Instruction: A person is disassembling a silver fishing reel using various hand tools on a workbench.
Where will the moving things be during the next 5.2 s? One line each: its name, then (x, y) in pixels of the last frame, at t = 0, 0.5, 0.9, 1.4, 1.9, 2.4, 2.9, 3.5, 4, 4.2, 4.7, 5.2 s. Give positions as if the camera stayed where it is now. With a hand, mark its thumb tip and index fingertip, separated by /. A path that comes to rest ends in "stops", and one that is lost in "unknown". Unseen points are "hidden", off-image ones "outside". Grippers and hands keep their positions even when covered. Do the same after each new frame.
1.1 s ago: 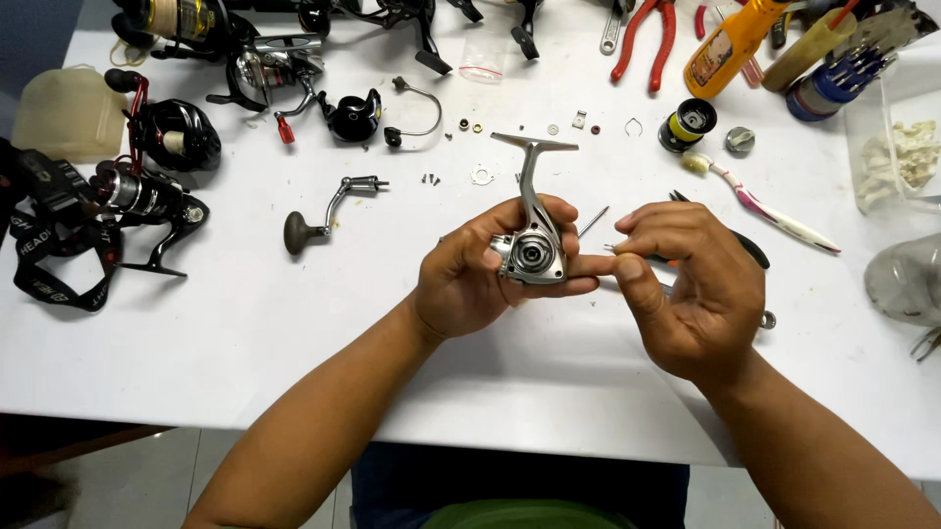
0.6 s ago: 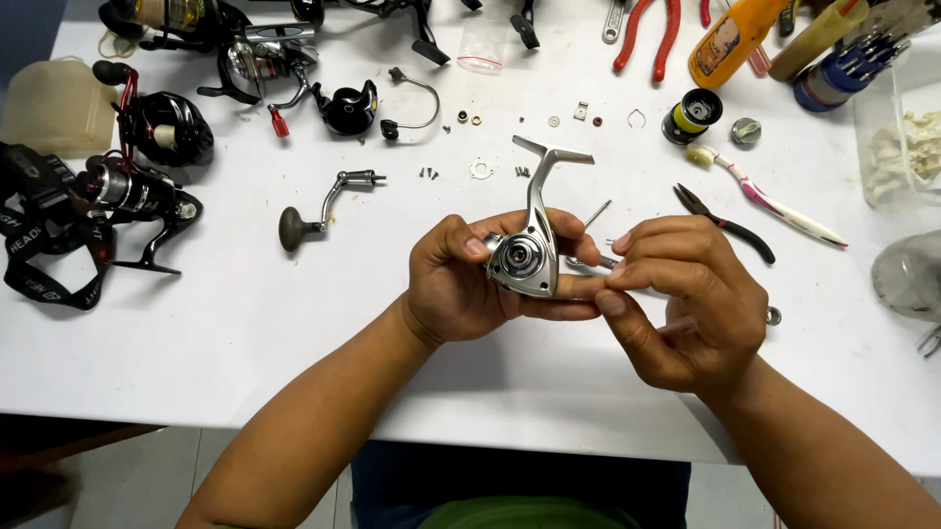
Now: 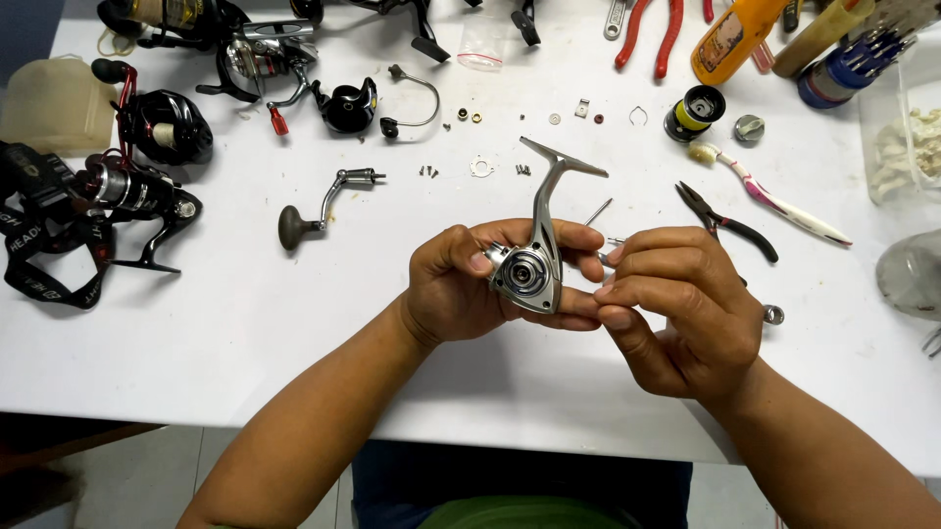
silver fishing reel body: (531, 263) (550, 276) (578, 234) (579, 248) (576, 253) (575, 259) (554, 238) (560, 235) (568, 230) (571, 231) (572, 234) (563, 236)
silver reel side cover with black interior: (526, 275) (559, 286) (590, 243) (588, 266) (585, 268) (590, 269) (556, 234) (570, 238) (581, 245) (583, 246) (590, 237) (579, 239)
left hand: (486, 270)/(594, 243) (554, 244)/(563, 223) (575, 267)/(594, 200) (567, 246)/(600, 223) (568, 245)/(594, 238) (567, 241)/(596, 249) (531, 197)/(583, 256) (544, 215)/(576, 220) (562, 243)/(578, 210) (568, 241)/(585, 203) (575, 258)/(576, 211) (570, 262)/(569, 209)
right hand: (614, 307)/(610, 292) (536, 321)/(548, 252) (582, 273)/(599, 214) (604, 232)/(603, 235) (609, 232)/(595, 244) (612, 232)/(593, 243) (604, 233)/(601, 225) (577, 262)/(584, 225) (594, 246)/(598, 230) (595, 242)/(602, 228) (576, 265)/(591, 215) (576, 265)/(585, 205)

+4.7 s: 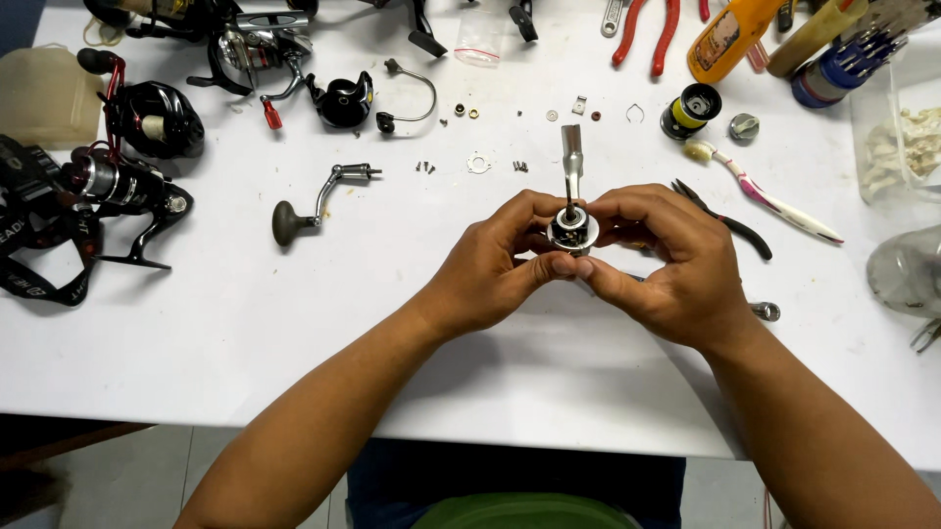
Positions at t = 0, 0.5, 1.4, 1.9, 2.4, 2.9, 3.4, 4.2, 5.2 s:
silver fishing reel body: (572, 231) (562, 232) (566, 244) (569, 243) (569, 245) (570, 245) (568, 231) (563, 226) (519, 251)
silver reel side cover with black interior: (590, 234) (579, 235) (581, 245) (586, 245) (587, 247) (590, 247) (615, 228) (641, 213) (621, 187)
left hand: (575, 254)/(576, 207) (569, 259)/(568, 206) (570, 275)/(563, 226) (571, 274)/(559, 234) (569, 272)/(554, 235) (570, 272)/(555, 238) (553, 258)/(542, 216) (547, 251)/(552, 193) (494, 285)/(504, 233)
right hand: (576, 262)/(591, 211) (576, 262)/(584, 202) (567, 259)/(583, 216) (569, 260)/(590, 221) (566, 262)/(589, 223) (571, 262)/(592, 225) (606, 258)/(620, 202) (688, 215)/(620, 179) (650, 189)/(617, 160)

